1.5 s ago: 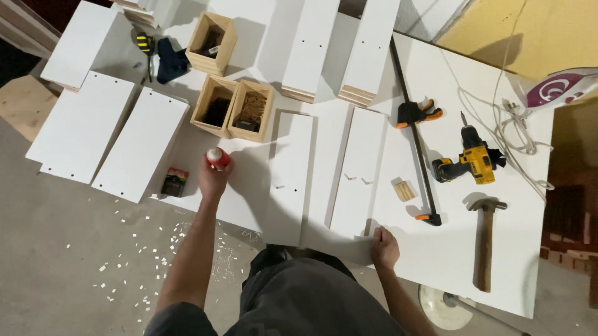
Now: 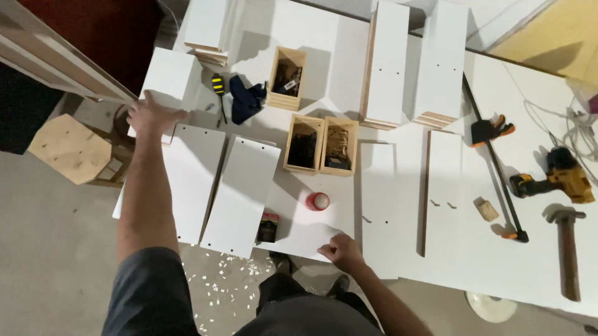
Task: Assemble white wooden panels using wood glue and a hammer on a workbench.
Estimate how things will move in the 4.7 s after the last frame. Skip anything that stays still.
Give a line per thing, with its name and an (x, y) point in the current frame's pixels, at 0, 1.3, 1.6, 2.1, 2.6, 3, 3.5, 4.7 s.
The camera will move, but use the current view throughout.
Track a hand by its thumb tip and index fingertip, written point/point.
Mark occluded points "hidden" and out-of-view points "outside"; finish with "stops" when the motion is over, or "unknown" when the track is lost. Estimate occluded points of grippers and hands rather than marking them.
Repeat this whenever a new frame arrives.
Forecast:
short white panel with holes in its ends: (165, 91) outside outside outside (533, 311) (589, 309) (593, 302) (542, 270)
left hand: (191, 112)/(145, 91) outside outside (437, 318)/(489, 335) (481, 316)/(455, 285) (490, 310)/(466, 283) (528, 302)/(516, 279) (417, 304)/(404, 305)
right hand: (321, 249)/(336, 254) outside outside (483, 317)/(475, 312) (481, 252)/(480, 269) (573, 276)/(564, 292) (570, 267)/(556, 276) (547, 235)/(542, 245)

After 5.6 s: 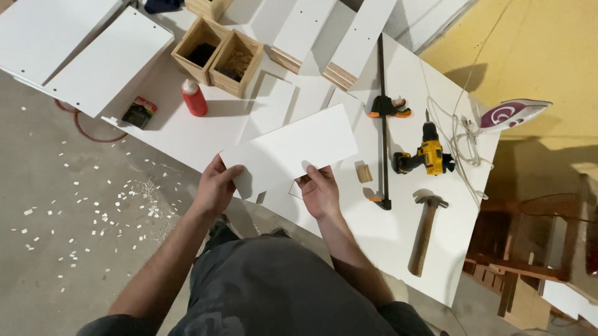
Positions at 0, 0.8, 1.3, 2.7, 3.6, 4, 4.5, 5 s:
short white panel with holes in its ends: (290, 152) (270, 154) (255, 162) (250, 177) (272, 163) (275, 159) (312, 128) (275, 124)
left hand: (242, 169)/(239, 154) (221, 167)/(218, 153) (191, 166)/(193, 159) (227, 131)/(254, 140) (232, 127)/(257, 132) (231, 126)/(256, 131) (259, 144)/(255, 126) (247, 138)/(246, 133)
right hand: (310, 169)/(315, 166) (335, 147)/(339, 142) (322, 140)/(319, 146) (260, 189)/(259, 174) (295, 183)/(277, 153) (294, 178)/(279, 149) (305, 144)/(315, 136) (274, 131)/(288, 138)

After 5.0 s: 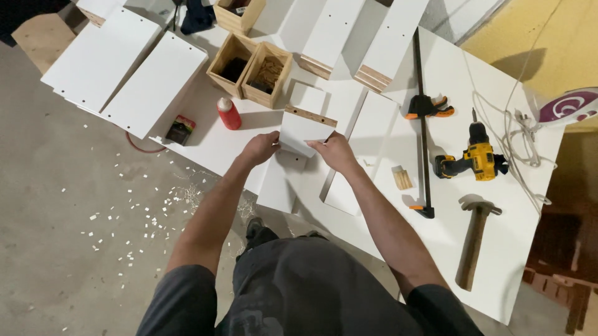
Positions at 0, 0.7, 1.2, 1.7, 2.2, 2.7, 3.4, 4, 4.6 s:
short white panel with holes in its ends: (306, 133) (299, 135) (289, 120) (176, 191) (188, 189) (277, 181) (326, 150) (341, 167) (345, 185)
red glue bottle: (229, 114) (229, 114) (229, 114) (228, 117) (256, 145) (427, 210) (449, 244) (491, 280) (427, 251)
left hand: (278, 147)/(277, 142) (274, 146)/(273, 143) (284, 153)/(277, 141) (177, 200)/(180, 198) (178, 196)/(185, 195) (281, 179)/(266, 175) (332, 179)/(325, 167) (334, 167)/(336, 165) (338, 181)/(342, 183)
right hand: (305, 142)/(320, 148) (305, 146)/(315, 149) (302, 144)/(310, 141) (228, 138)/(244, 113) (250, 159)/(266, 146) (452, 225)/(454, 216) (416, 237)/(447, 221) (458, 278)/(503, 253) (405, 252)/(449, 226)

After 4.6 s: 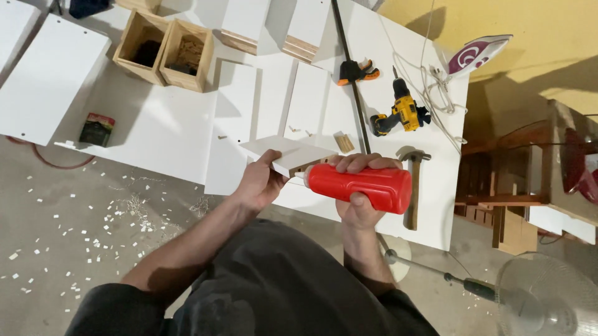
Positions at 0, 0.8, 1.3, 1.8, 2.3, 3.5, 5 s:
red glue bottle: (357, 186) (347, 185) (355, 181) (353, 182) (352, 183) (372, 173) (376, 174)
right hand: (346, 197)/(378, 166) (334, 197)/(369, 168) (343, 191)/(378, 164) (340, 192)/(374, 165) (338, 194)/(372, 167) (367, 179)/(392, 156) (371, 180)/(396, 158)

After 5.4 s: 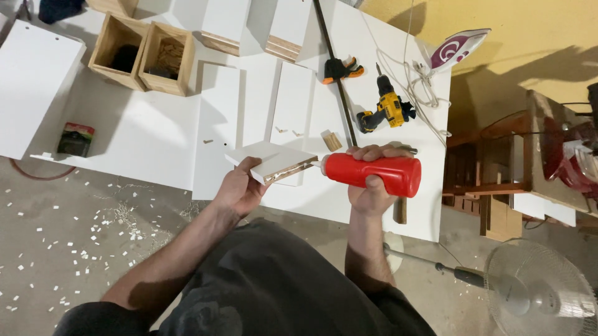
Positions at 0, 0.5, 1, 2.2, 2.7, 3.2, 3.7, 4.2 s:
short white panel with holes in its ends: (271, 160) (270, 160) (272, 131) (305, 111) (305, 114) stops
red glue bottle: (370, 173) (375, 169) (356, 173) (337, 170) stops
left hand: (259, 161)/(263, 161) (259, 162)/(263, 162) (278, 148)/(274, 138) (291, 127)/(291, 117) stops
right hand: (366, 178)/(391, 154) (374, 173)/(396, 152) (364, 164)/(351, 164) (317, 124)/(325, 119) stops

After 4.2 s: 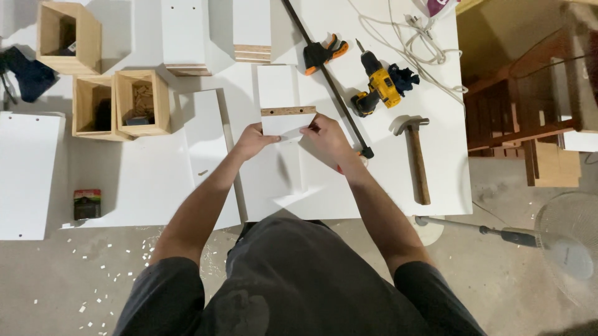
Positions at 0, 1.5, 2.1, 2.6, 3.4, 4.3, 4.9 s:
left hand: (281, 141)/(277, 130) (280, 141)/(277, 130) (281, 140)/(277, 130) (279, 141)/(277, 130) (269, 143)/(262, 140) (266, 142)/(262, 140) (265, 140)/(263, 139)

